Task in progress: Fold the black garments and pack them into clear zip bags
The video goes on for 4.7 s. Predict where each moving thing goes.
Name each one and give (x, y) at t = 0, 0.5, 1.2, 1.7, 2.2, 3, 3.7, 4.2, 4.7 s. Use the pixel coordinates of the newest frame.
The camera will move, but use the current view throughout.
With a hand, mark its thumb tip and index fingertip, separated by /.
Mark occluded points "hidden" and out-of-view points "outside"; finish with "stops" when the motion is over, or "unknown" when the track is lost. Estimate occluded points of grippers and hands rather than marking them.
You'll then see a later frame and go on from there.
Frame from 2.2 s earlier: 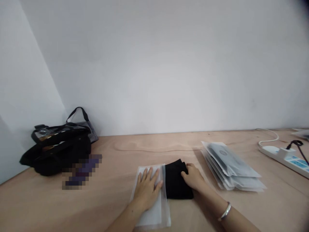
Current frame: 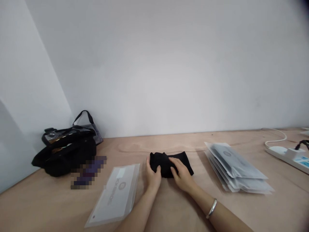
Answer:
black garment: (171, 164) (174, 165) (173, 165) (171, 166) (170, 165) (169, 167) (173, 183) stops
left hand: (157, 165)/(148, 155) (175, 174)/(172, 162) (146, 169)/(144, 155) (166, 172)/(164, 161) (164, 167)/(162, 160) (153, 161)/(159, 159) (167, 183)/(168, 174) unknown
right hand: (172, 169)/(168, 158) (173, 175)/(175, 163) (181, 171)/(182, 163) unknown

